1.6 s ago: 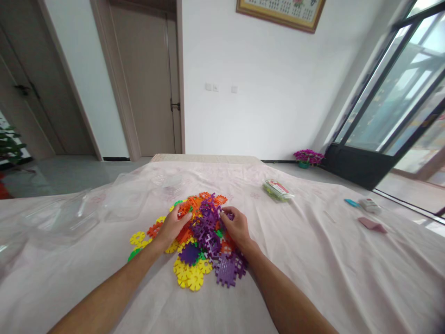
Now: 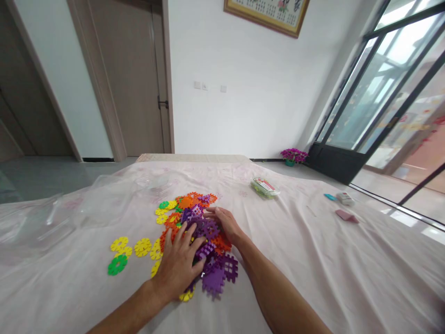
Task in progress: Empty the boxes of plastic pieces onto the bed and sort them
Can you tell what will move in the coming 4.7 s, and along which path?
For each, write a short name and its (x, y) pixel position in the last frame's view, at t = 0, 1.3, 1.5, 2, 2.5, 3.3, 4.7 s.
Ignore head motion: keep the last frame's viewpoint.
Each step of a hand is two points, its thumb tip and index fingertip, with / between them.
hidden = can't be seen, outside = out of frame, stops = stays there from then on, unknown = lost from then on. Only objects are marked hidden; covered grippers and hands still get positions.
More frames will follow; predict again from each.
clear plastic box with labeled lid: (264, 188) (262, 189) (249, 194) (190, 210) (185, 225) (184, 226) (185, 221)
pile of multicolored plastic pieces: (195, 239) (184, 242) (184, 242) (174, 249) stops
bunch of lime green plastic pieces: (263, 190) (260, 191) (247, 196) (188, 214) (185, 232) (185, 233) (187, 229)
left hand: (200, 258)/(206, 239) (171, 229)/(175, 221) (171, 227)/(176, 222) (187, 243)/(191, 223) (194, 242)/(190, 224) (194, 244)/(188, 223) (190, 235)/(188, 226)
right hand: (216, 207)/(206, 211) (266, 194)/(263, 193) (249, 196)/(248, 195) (195, 214)/(195, 215) (195, 218)/(193, 220) (192, 223)/(189, 224) (188, 236)/(188, 218)

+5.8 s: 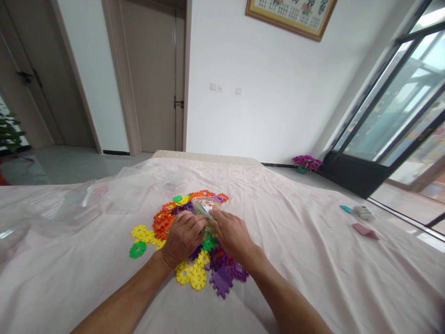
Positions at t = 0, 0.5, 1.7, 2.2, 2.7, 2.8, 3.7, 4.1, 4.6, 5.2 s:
clear plastic box with labeled lid: (207, 214) (219, 217) (228, 217) (221, 223) (221, 223) (221, 223) (219, 221) (216, 216) (204, 218) (165, 231)
bunch of lime green plastic pieces: (207, 221) (214, 221) (220, 218) (212, 225) (213, 222) (214, 222) (214, 222) (214, 226) (208, 222) (208, 222)
left hand: (206, 229)/(209, 224) (204, 235)/(199, 225) (204, 231)/(201, 214) (197, 227)/(201, 216) (198, 230)/(203, 220) (197, 229)/(201, 218) (203, 239)/(202, 209) (194, 219)/(199, 199) (192, 215)/(188, 204) (148, 219)/(146, 215)
right hand: (211, 220)/(209, 218) (244, 195)/(243, 203) (270, 185)/(262, 184) (249, 197)/(247, 189) (240, 200)/(237, 195) (245, 194)/(240, 191) (239, 201)/(236, 194) (238, 202)/(236, 192) (226, 205)/(225, 195) (214, 217)/(211, 213)

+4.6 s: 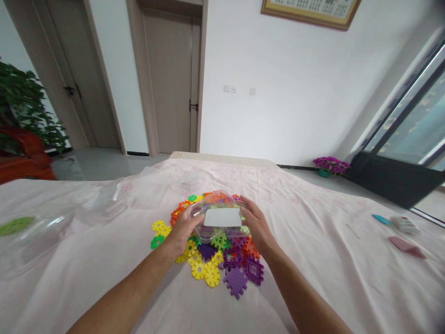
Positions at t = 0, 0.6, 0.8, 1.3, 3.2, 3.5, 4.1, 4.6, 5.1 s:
clear plastic box with labeled lid: (218, 218) (180, 228) (139, 220) hidden (43, 229) stops
pile of multicolored plastic pieces: (211, 245) (211, 245) (211, 245) (211, 245) (211, 245) (213, 240) (206, 247) (202, 250) (198, 247)
bunch of lime green plastic pieces: (225, 229) (225, 229) (225, 229) (225, 229) (225, 229) (228, 220) (208, 228) (192, 240) (191, 241)
left hand: (206, 215)/(203, 204) (166, 216)/(164, 212) (133, 220)/(130, 222) unknown
right hand: (241, 207)/(239, 197) (228, 218)/(225, 214) (225, 225)/(220, 222) (225, 229)/(219, 226) (245, 211)/(240, 209) (249, 213)/(248, 208) (217, 233)/(216, 217) (233, 205)/(230, 200) (220, 203)/(217, 201)

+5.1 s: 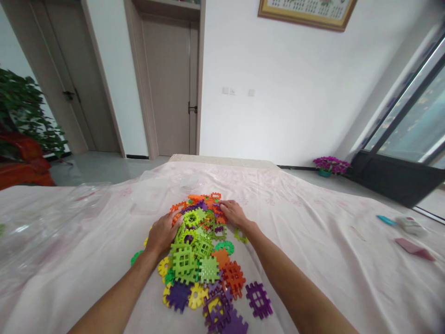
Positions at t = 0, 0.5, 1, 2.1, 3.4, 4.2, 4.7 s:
pile of multicolored plastic pieces: (200, 253) (195, 264) (194, 268) (201, 265) stops
bunch of lime green plastic pieces: (193, 248) (179, 279) (178, 285) (200, 281) (200, 279) (196, 286) (196, 285)
left hand: (181, 217)/(182, 211) (181, 219)/(183, 212) (166, 280)/(178, 233) (208, 242)/(206, 211) (191, 224)/(188, 215) (200, 221)/(200, 226) (196, 218)/(197, 216)
right hand: (222, 206)/(218, 204) (206, 224)/(201, 221) (216, 228)/(211, 225) (225, 220)/(214, 219) (221, 222)/(219, 234) stops

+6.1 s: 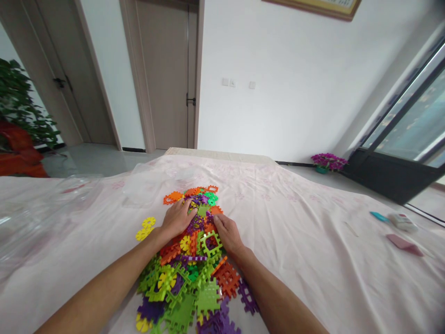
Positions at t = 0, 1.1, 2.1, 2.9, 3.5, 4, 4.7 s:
left hand: (195, 209)/(192, 201) (203, 224)/(205, 220) (173, 328)/(201, 245) (195, 251)/(202, 239) outside/(198, 259) (162, 333)/(188, 276) (200, 249)/(211, 234)
right hand: (214, 216)/(215, 228) (214, 217)/(216, 228) (214, 217)/(216, 228) (217, 215)/(221, 226) (221, 213)/(218, 222) (220, 214)/(216, 222) (225, 211)/(217, 214)

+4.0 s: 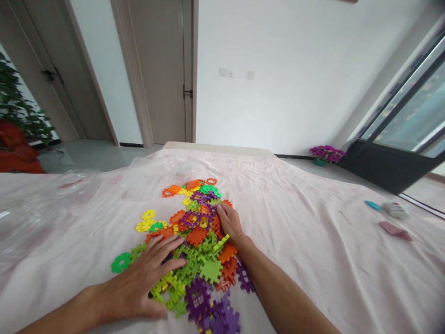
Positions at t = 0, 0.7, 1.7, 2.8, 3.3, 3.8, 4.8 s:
pile of multicolored plastic pieces: (193, 252) (195, 247) (194, 229) (198, 227) (196, 224) (194, 217) (189, 213)
left hand: (164, 314)/(188, 262) (199, 238)/(209, 224) (185, 263)/(194, 244) (192, 243)/(196, 217) (214, 315)/(231, 283) (213, 245)/(223, 229) (215, 236)/(225, 229)

